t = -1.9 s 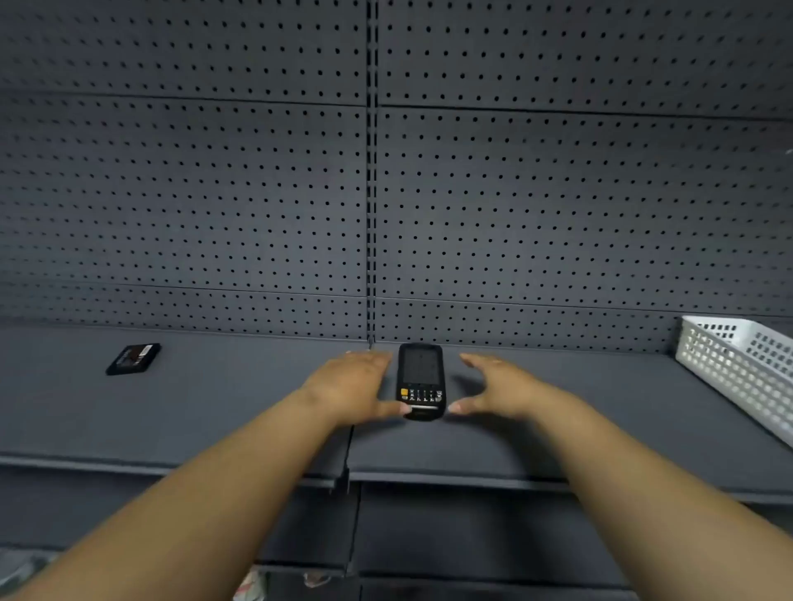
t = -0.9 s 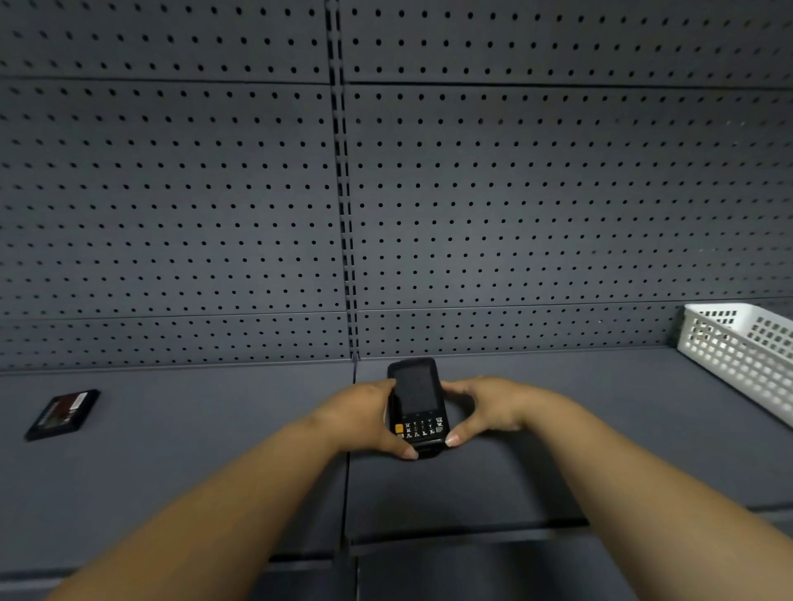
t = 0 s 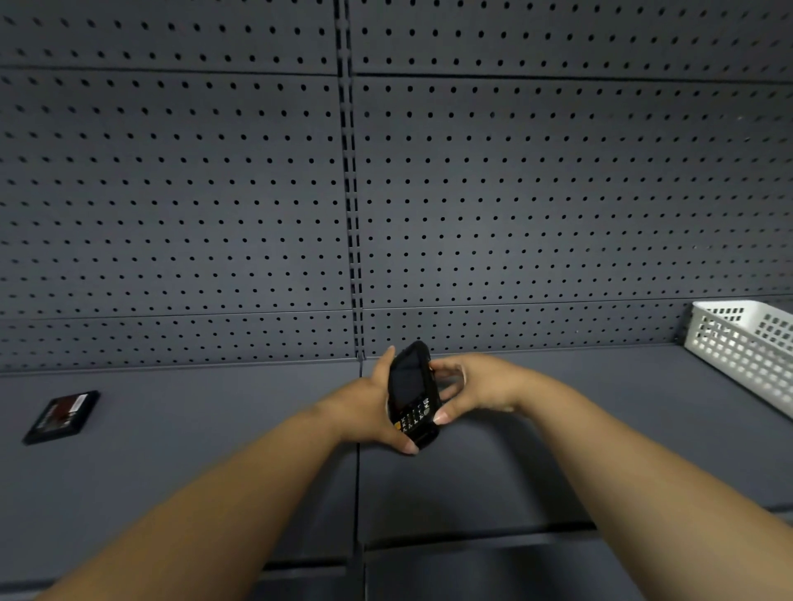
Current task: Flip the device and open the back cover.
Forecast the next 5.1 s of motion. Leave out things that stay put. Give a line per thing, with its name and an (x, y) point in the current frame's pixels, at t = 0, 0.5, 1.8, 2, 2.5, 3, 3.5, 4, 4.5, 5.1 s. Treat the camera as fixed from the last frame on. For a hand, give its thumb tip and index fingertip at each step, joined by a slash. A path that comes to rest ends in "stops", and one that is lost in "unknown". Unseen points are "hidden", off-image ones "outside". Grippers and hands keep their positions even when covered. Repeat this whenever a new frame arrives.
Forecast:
black handheld scanner device: (414, 395) (416, 390) (383, 392) (387, 393) (402, 403) stops
black back cover: hidden hidden (390, 399) (391, 400) (404, 411) stops
left hand: (414, 452)/(388, 343) (414, 446)/(399, 343) (395, 439)/(382, 361) (399, 447)/(382, 365) (413, 454)/(403, 382) (409, 454)/(395, 385) (401, 450)/(391, 380) stops
right hand: (440, 425)/(414, 374) (441, 422)/(421, 379) (397, 388)/(389, 372) (403, 389)/(397, 379) (435, 441)/(427, 388) (430, 447)/(423, 381) (429, 445)/(420, 387) (427, 389)/(427, 374) (423, 371)/(419, 359) (428, 368)/(432, 372)

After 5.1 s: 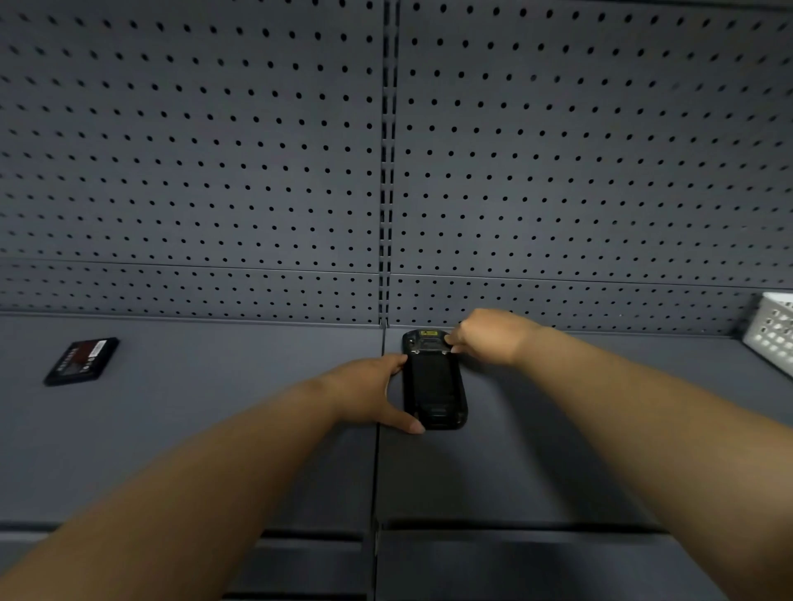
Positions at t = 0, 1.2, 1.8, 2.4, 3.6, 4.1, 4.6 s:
left hand: (421, 430)/(414, 354) (410, 363)/(405, 354) (408, 346)/(402, 343) (404, 337)/(394, 343) (431, 422)/(416, 344) (430, 426)/(410, 343) (429, 426)/(422, 355)
right hand: (457, 342)/(460, 346) (449, 420)/(449, 345) (448, 420)/(445, 356) (449, 423)/(445, 364) (441, 356)/(431, 343) (439, 345)/(432, 349) (428, 333)/(432, 333)

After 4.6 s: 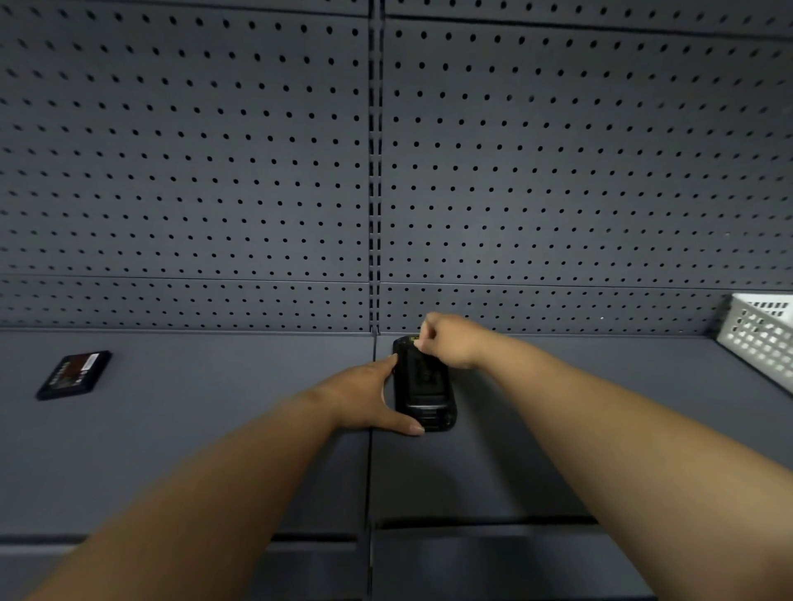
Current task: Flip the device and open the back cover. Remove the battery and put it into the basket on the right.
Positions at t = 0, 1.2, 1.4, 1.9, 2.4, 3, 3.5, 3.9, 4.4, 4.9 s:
black back cover: (426, 380) (527, 402) stops
black battery with red and white label: hidden (423, 382) (423, 382) (423, 382) (423, 382) (428, 376) (425, 384) (456, 361) (498, 331) (622, 327)
left hand: (421, 429)/(412, 361) (424, 427)/(406, 363) (424, 427)/(406, 364) (424, 429)/(408, 367) (420, 429)/(405, 373) (421, 428)/(402, 368) (422, 428)/(402, 365) (402, 384)/(386, 357) (439, 338)/(417, 330) (563, 340)/(527, 340)
right hand: (418, 339)/(422, 339) (532, 371)/(520, 365) (504, 390)/(506, 371) (451, 384)/(455, 350) (426, 401)/(433, 376) (415, 359)/(424, 358) (406, 375)/(436, 381) (436, 335)/(463, 353) (489, 331)/(509, 332) (618, 334)/(625, 331)

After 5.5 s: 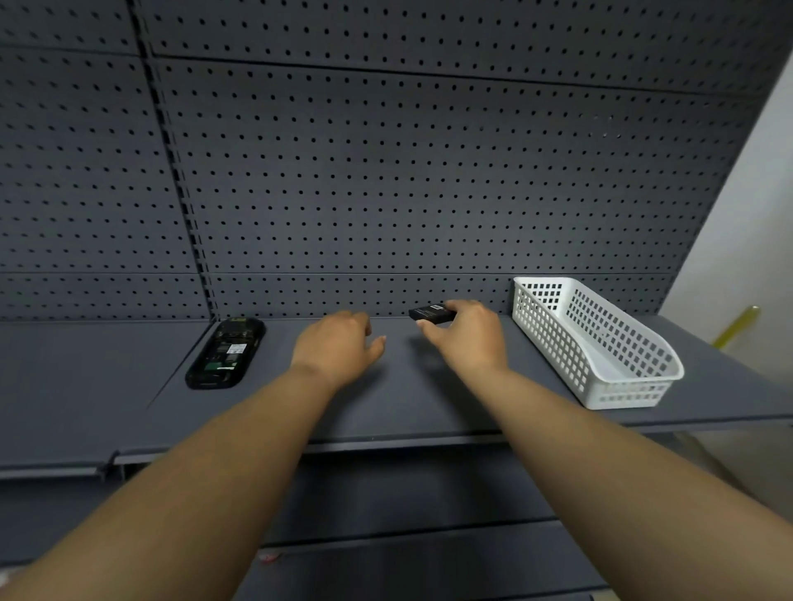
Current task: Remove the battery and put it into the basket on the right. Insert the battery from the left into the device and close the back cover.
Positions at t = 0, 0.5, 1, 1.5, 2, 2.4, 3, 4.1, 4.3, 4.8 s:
black battery with red and white label: (432, 312) (444, 311) (525, 300) (617, 309) (607, 335) (587, 356) (598, 363) (598, 363) hidden hidden
left hand: (382, 331)/(364, 326) (383, 327)/(366, 317) (459, 320)/(436, 312) (539, 330)/(508, 322) (545, 326)/(516, 320) (527, 324)/(501, 317) (531, 319)/(503, 309) (363, 338)/(344, 318) (305, 347)/(291, 326) (256, 354)/(244, 338)
right hand: (425, 315)/(442, 306) (435, 314)/(454, 305) (519, 305)/(531, 293) (616, 315)/(618, 312) (599, 340)/(627, 347) (579, 353)/(619, 352) (599, 319)/(601, 292) (402, 333)/(417, 308) (357, 341)/(373, 318) (316, 349)/(336, 321)

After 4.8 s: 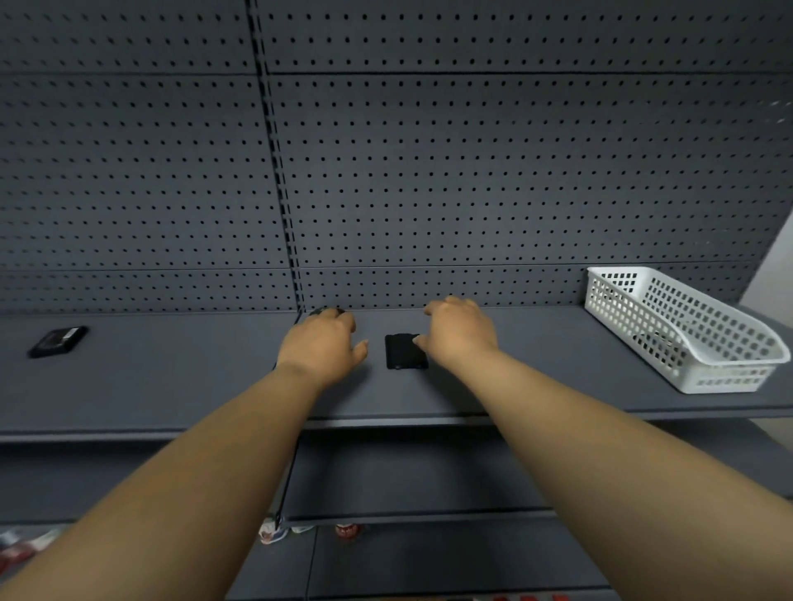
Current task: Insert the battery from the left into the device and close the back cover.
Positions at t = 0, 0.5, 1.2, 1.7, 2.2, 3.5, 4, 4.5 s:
black battery with red and white label: (58, 341) (58, 341) (58, 341) (58, 341) (58, 341) (58, 339) (64, 331) (137, 310)
left hand: (365, 336)/(349, 323) (344, 333)/(329, 321) (197, 316)/(194, 303) (155, 326)/(156, 313) (146, 328)/(144, 313) outside outside (68, 320)/(79, 310)
right hand: (417, 332)/(430, 307) (411, 324)/(418, 304) (265, 323)/(283, 302) (211, 334)/(235, 306) (210, 325)/(230, 296) (12, 350)/(66, 341) (30, 339)/(66, 337) (101, 318)/(134, 324)

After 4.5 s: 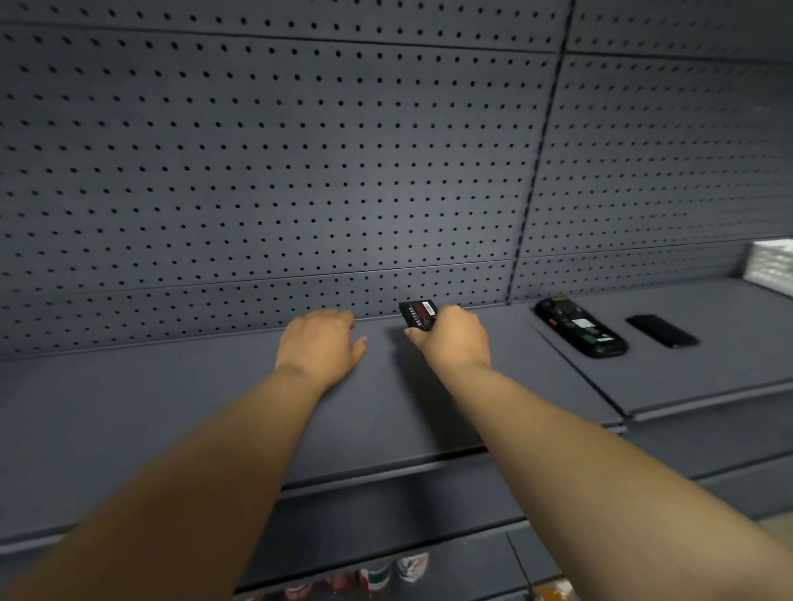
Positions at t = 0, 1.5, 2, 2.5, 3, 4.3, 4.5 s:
black battery with red and white label: (420, 315) (607, 303) (629, 293) (643, 287) (622, 287) (591, 325) (590, 324)
left hand: (364, 333)/(349, 321) (566, 322)/(538, 310) (601, 303)/(575, 304) (648, 277)/(636, 305) (627, 286)/(641, 287) (601, 329)/(581, 327) (598, 333)/(576, 328)
right hand: (410, 327)/(434, 330) (611, 314)/(622, 311) (638, 302)/(643, 297) (658, 299)/(656, 288) (643, 296)/(630, 272) (603, 317)/(621, 319) (603, 333)/(612, 323)

